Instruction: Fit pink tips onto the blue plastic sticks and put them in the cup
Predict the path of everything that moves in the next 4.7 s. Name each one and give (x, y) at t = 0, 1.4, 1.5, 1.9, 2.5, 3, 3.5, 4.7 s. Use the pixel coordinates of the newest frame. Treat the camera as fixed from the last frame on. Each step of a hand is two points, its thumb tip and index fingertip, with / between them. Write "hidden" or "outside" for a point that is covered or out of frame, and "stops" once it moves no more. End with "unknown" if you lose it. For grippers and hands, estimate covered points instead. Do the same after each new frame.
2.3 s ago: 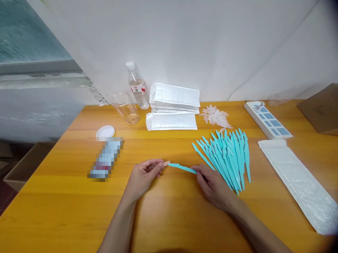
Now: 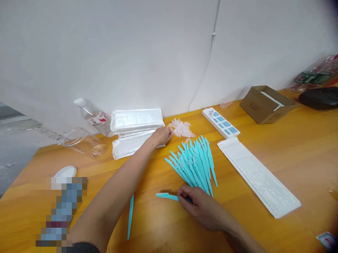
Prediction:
blue plastic stick: (173, 197) (120, 213) (121, 215) (123, 213) (126, 211) (128, 209) stops
blue plastic stick: hidden hidden hidden hidden (213, 173) (187, 177) (159, 202) hidden
pale pink tip: hidden hidden hidden hidden hidden (161, 152) (140, 206) hidden
left hand: (171, 135)/(170, 138) (125, 186)/(126, 184) (128, 190)/(127, 179) (141, 195)/(136, 180) (173, 135)/(178, 133) (162, 155)/(163, 153) (133, 212)/(138, 206) (179, 137)/(180, 139)
right hand: (180, 197)/(180, 205) (183, 207)/(186, 212) (198, 197)/(203, 201) (208, 182)/(213, 182) (211, 185)/(211, 187) (198, 180)/(194, 183) (169, 203)/(170, 210) (210, 161)/(213, 165)

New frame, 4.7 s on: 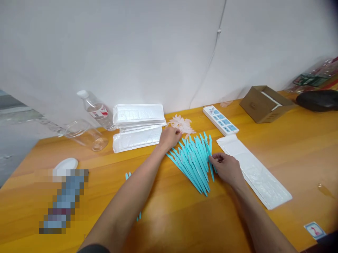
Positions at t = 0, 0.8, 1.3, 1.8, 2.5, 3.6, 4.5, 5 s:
blue plastic stick: (211, 163) (165, 186) (150, 206) (153, 208) (144, 196) hidden (135, 196) (135, 196)
blue plastic stick: hidden hidden hidden hidden hidden (211, 160) (161, 194) (163, 191)
pale pink tip: hidden (146, 181) (138, 198) (138, 201) (145, 173) hidden (141, 172) (141, 172)
pale pink tip: hidden hidden hidden hidden hidden hidden (126, 185) (134, 194)
left hand: (180, 133)/(181, 134) (143, 185)/(144, 180) (134, 201)/(138, 196) (134, 202)/(136, 196) (129, 177)/(128, 173) (176, 130)/(177, 131) (124, 189)/(128, 183) (133, 198)/(138, 186)
right hand: (210, 156)/(212, 160) (179, 184)/(181, 194) (170, 196)/(173, 205) (171, 195)/(174, 204) (146, 186)/(152, 194) (211, 166)/(212, 168) (175, 201)/(178, 207) (179, 194)/(183, 201)

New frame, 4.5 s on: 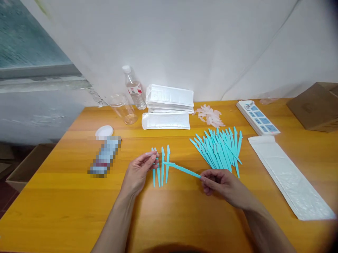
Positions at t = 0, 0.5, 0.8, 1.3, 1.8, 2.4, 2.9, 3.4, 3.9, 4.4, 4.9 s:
blue plastic stick: (167, 164) (167, 164) (167, 164) (167, 164) (167, 164) (167, 164) (164, 166) (160, 160) stops
blue plastic stick: (185, 170) (187, 168) (186, 171) (187, 173) (183, 174) (179, 159) (171, 159) (162, 163) (162, 164) stops
pale pink tip: (168, 148) (168, 148) (168, 148) (168, 148) (168, 148) (168, 148) (164, 150) (160, 146) stops
pale pink tip: (156, 155) (162, 164) (165, 167) (168, 171) (168, 169) (176, 144) (167, 145) (163, 149) hidden hidden hidden
left hand: (155, 157)/(157, 153) (162, 166)/(164, 159) (164, 168)/(164, 167) (166, 170)/(166, 170) (172, 169)/(170, 166) (166, 171)/(170, 165) (162, 188)/(165, 171) (154, 182)/(158, 166) (173, 162)/(176, 152) (199, 130)/(200, 127) (207, 120)/(207, 122)
right hand: (201, 178)/(201, 184) (205, 173)/(206, 181) (205, 175)/(208, 183) (206, 177)/(209, 185) (198, 183)/(205, 192) (179, 170)/(180, 182) (173, 168)/(174, 169) (160, 184)/(160, 170) (239, 158)/(243, 155) (233, 153)/(233, 148) (234, 149)/(230, 152)

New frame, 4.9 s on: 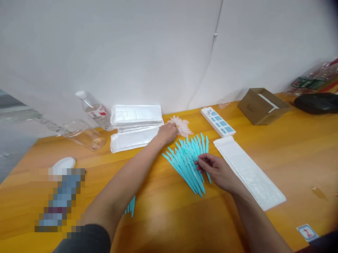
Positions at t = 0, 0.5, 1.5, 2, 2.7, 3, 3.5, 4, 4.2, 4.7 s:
blue plastic stick: (194, 160) (193, 168) (150, 194) (145, 206) (135, 192) stops
blue plastic stick: hidden hidden hidden hidden hidden hidden (206, 169) (208, 164) (191, 165) (187, 167)
pale pink tip: hidden (169, 134) (134, 190) (140, 182) (139, 171) stops
left hand: (176, 132)/(177, 134) (168, 135)/(170, 137) (127, 196)/(133, 190) (124, 194)/(122, 180) (111, 198)/(114, 193) (99, 181)/(101, 180) (110, 160)/(112, 159) (155, 142)/(158, 141) (168, 134)/(172, 135) (171, 136)/(170, 137)
right hand: (197, 160)/(196, 162) (194, 164)/(193, 167) (159, 193)/(162, 199) (147, 202)/(152, 212) (140, 190)/(148, 201) (198, 175)/(205, 177) (204, 169)/(208, 171) (207, 168)/(209, 170) (201, 169)/(202, 173) (196, 169)/(196, 172)

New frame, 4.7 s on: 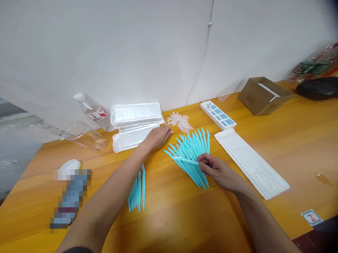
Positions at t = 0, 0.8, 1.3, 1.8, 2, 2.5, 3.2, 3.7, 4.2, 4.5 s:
blue plastic stick: (189, 161) (162, 190) (159, 212) (145, 188) stops
pale pink tip: (172, 131) (149, 187) (150, 191) (145, 168) stops
left hand: (171, 132)/(170, 134) (144, 195)/(147, 189) (150, 197)/(149, 182) (133, 205)/(137, 194) (134, 206)/(138, 194) (132, 206)/(136, 195) (108, 205)/(108, 193) (132, 195)/(134, 187) (162, 144)/(166, 142) (180, 128)/(183, 128)
right hand: (198, 162)/(198, 166) (177, 186)/(178, 189) (164, 210)/(169, 216) (146, 188)/(155, 197) (146, 189)/(152, 193) (173, 179)/(179, 182) (210, 155)/(216, 158) (202, 164)/(207, 165) (203, 158)/(204, 161) (204, 154)/(203, 159)

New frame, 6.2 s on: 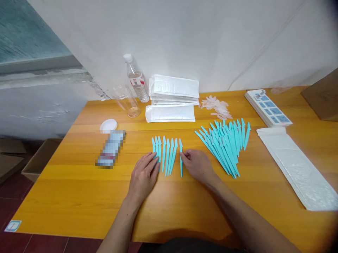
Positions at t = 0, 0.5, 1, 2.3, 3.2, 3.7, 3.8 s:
blue plastic stick: (247, 136) (247, 136) (247, 136) (254, 138) (209, 151) (204, 159) (203, 160)
pale pink tip: hidden hidden hidden hidden (187, 144) (179, 154) (179, 155)
left hand: (158, 166)/(160, 158) (160, 168)/(164, 159) (160, 168)/(165, 161) (211, 112)/(211, 112) (185, 143)/(184, 148) (176, 153)/(177, 155) (176, 154)/(177, 155)
right hand: (182, 152)/(187, 164) (177, 155)/(181, 161) (180, 160)/(181, 163) (251, 138)/(253, 142) (219, 153)/(214, 157) (215, 162)/(210, 166) (214, 162)/(210, 166)

